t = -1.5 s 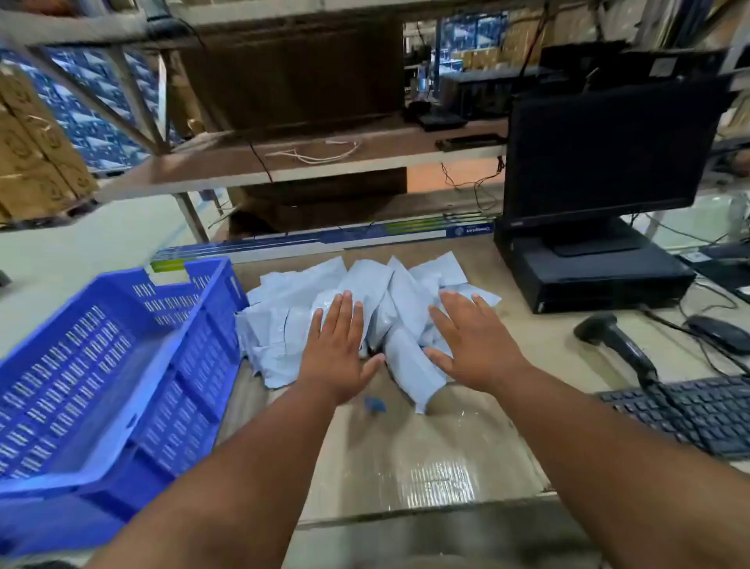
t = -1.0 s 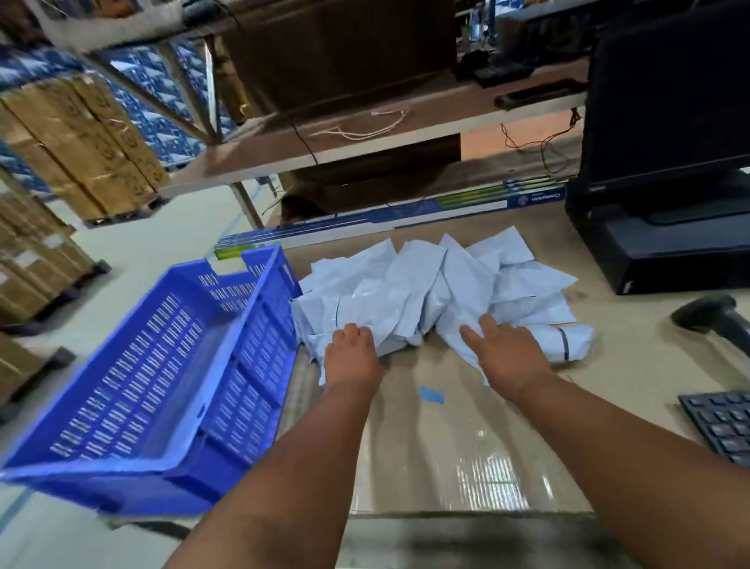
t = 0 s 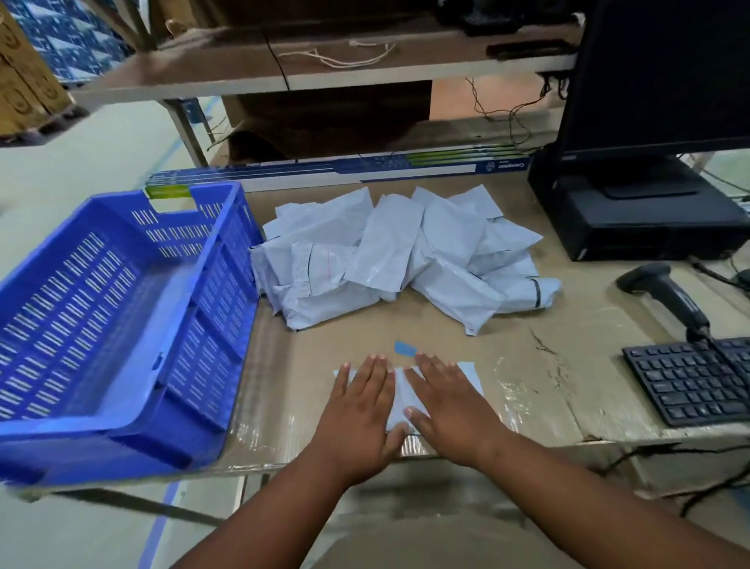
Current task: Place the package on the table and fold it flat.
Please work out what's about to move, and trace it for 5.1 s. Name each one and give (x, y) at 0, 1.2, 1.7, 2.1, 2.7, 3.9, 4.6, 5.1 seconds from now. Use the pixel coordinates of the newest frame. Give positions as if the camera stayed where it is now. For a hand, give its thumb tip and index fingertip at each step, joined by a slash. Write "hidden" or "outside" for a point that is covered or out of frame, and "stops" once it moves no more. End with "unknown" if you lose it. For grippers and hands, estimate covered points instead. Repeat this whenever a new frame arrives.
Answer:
left hand: (404, 421)/(389, 375) (422, 433)/(413, 384) (377, 428)/(363, 384) (372, 383)/(360, 347) (388, 379)/(376, 352) (362, 421)/(354, 376) (374, 418)/(365, 374) (367, 376)/(362, 363)
right hand: (410, 405)/(409, 366) (445, 430)/(443, 387) (379, 431)/(377, 384) (389, 377)/(388, 347) (410, 369)/(412, 334) (458, 409)/(453, 363) (448, 416)/(447, 366) (426, 417)/(413, 396)

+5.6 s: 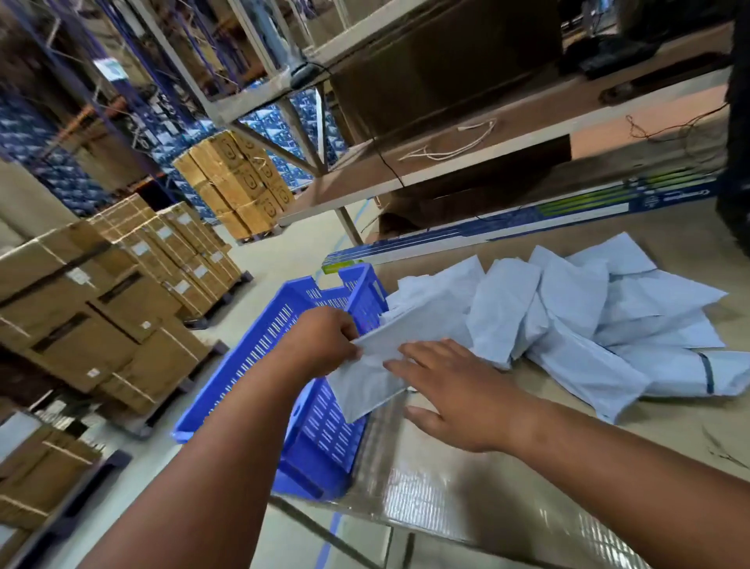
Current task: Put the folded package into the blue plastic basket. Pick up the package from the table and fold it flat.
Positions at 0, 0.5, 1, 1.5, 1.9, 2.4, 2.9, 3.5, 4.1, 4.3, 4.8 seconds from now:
pale grey flat mailer package: (393, 358) (284, 323) (301, 346) (299, 348) (296, 349) stops
long pale grey mailer package: (503, 309) (503, 309) (503, 309) (503, 309) (503, 309) (503, 309) (504, 296) (508, 356) (486, 473) (478, 466) (477, 469)
left hand: (354, 353)/(351, 347) (257, 325)/(251, 323) (277, 343)/(277, 337) (275, 350)/(275, 342) (274, 344)/(277, 339) (368, 284)/(357, 278) (525, 356)/(496, 318) (466, 396)/(480, 368) (438, 473)/(464, 464) (432, 482)/(447, 454) (500, 449)/(499, 415)
right hand: (406, 407)/(388, 358) (283, 355)/(283, 334) (279, 352)/(289, 347) (282, 353)/(295, 350) (289, 350)/(296, 345) (374, 310)/(384, 298) (551, 413)/(559, 390) (547, 412)/(538, 393) (520, 482)/(517, 444) (510, 488)/(510, 440) (530, 441)/(543, 412)

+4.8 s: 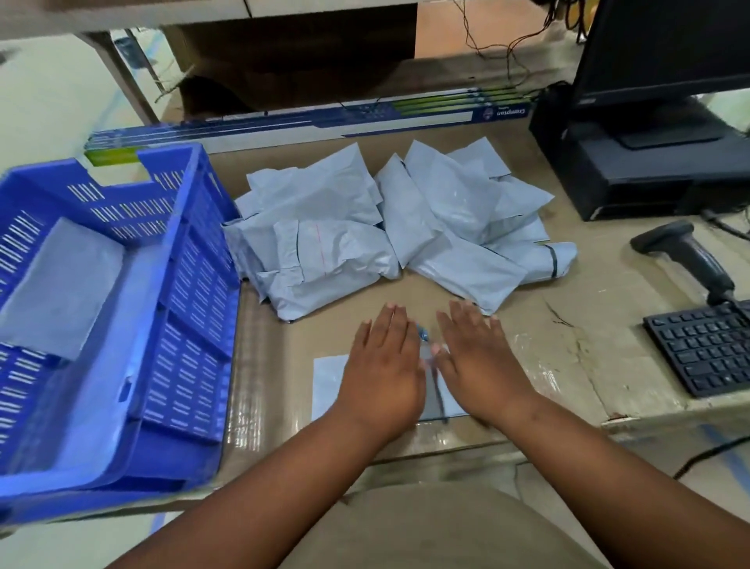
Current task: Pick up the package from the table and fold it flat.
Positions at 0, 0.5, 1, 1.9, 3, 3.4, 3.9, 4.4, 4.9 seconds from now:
long pale grey mailer package: (387, 385) (390, 385) (397, 385) (390, 388) (414, 384) (414, 377) (409, 380) (403, 376) (409, 375)
left hand: (415, 360)/(404, 326) (422, 361)/(409, 325) (367, 388)/(359, 350) (353, 457)/(345, 392) (450, 443)/(435, 377) (416, 391)/(412, 348) (343, 404)/(325, 359) (423, 399)/(407, 349) (386, 384)/(364, 324)
right hand: (440, 345)/(442, 314) (435, 356)/(433, 322) (379, 387)/(380, 354) (371, 440)/(364, 383) (459, 436)/(444, 374) (420, 387)/(390, 351) (469, 391)/(470, 338) (412, 405)/(409, 346) (432, 386)/(432, 324)

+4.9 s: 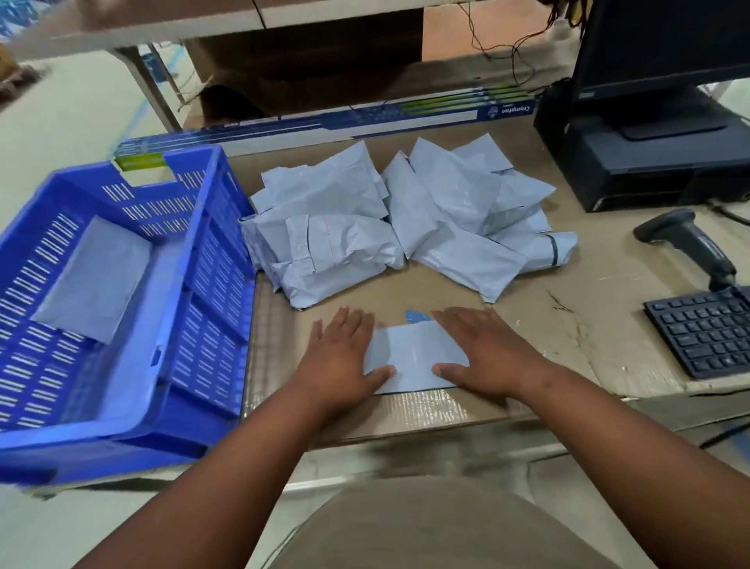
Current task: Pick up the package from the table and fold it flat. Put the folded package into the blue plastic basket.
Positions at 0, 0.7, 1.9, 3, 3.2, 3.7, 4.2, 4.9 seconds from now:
long pale grey mailer package: (412, 355) (410, 377) (69, 290) (108, 286) (97, 283) (98, 271) stops
small pale grey mailer package: (470, 258) (470, 258) (470, 258) (470, 258) (470, 258) (470, 258) (449, 254) (459, 309)
left hand: (391, 364)/(371, 310) (427, 362)/(413, 330) (64, 259)/(32, 265) (79, 252)/(73, 236) (62, 247)/(58, 232) (198, 167)/(181, 167) (422, 240)/(411, 233) (455, 316)/(465, 281)
right hand: (435, 366)/(435, 309) (438, 367)/(428, 323) (107, 331)/(133, 307) (123, 314)/(146, 317) (126, 310)/(159, 316) (243, 269)/(259, 249) (460, 282)/(459, 260) (503, 325)/(485, 299)

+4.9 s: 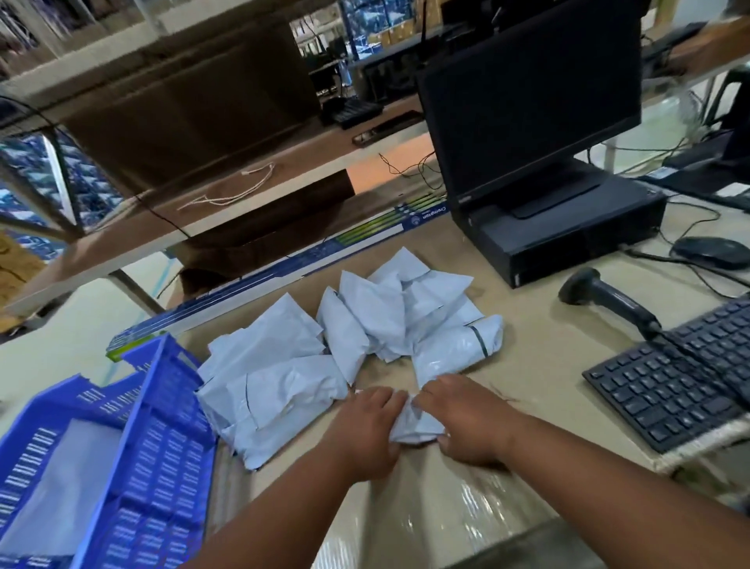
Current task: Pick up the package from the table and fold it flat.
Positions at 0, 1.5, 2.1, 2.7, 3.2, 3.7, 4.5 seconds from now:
small pale grey mailer package: (414, 422) (373, 516) (369, 515) (367, 517) (374, 500) (364, 493) (369, 489)
left hand: (395, 440)/(401, 397) (389, 501)/(373, 454) (349, 532)/(334, 482) (354, 527)/(340, 476) (389, 516)/(378, 466) outside/(326, 505) (400, 553)/(372, 478)
right hand: (443, 438)/(422, 412) (397, 484)/(388, 446) (361, 521)/(353, 475) (363, 515)/(355, 466) (396, 500)/(394, 450) (355, 566)/(332, 496) (404, 543)/(395, 467)

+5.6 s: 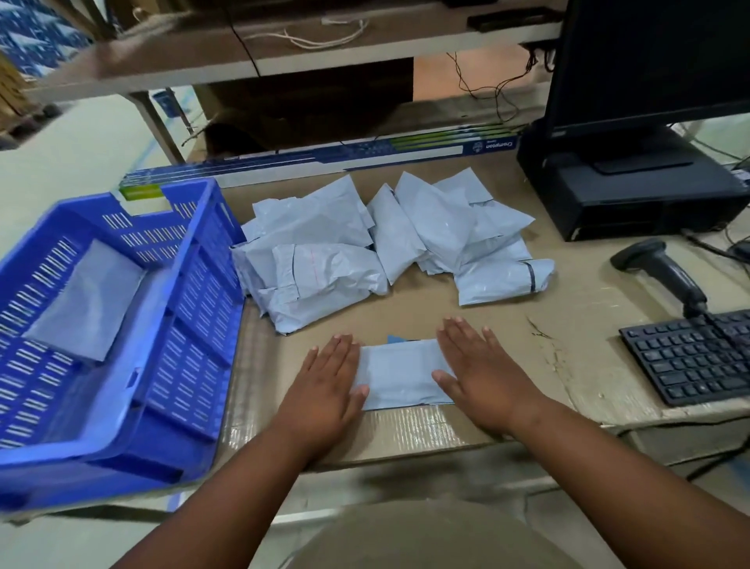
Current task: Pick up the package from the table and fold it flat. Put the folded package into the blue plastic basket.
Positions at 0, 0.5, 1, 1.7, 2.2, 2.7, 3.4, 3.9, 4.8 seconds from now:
small pale grey mailer package: (404, 373) (403, 373) (397, 369) (269, 239) (60, 245) (113, 288) (105, 284) (114, 289) (114, 289)
left hand: (362, 385)/(353, 344) (370, 388)/(356, 341) (405, 381)/(388, 346) (268, 240)/(236, 229) (53, 243)/(16, 253) (110, 285)/(86, 283) (88, 274)/(71, 258) (146, 217)/(122, 230) (417, 309)/(413, 298)
right hand: (438, 367)/(442, 324) (438, 388)/(445, 339) (436, 400)/(424, 364) (315, 336)/(297, 295) (99, 330)/(93, 301) (85, 330)/(126, 318) (86, 334)/(131, 319) (139, 307)/(159, 277) (448, 322)/(442, 296)

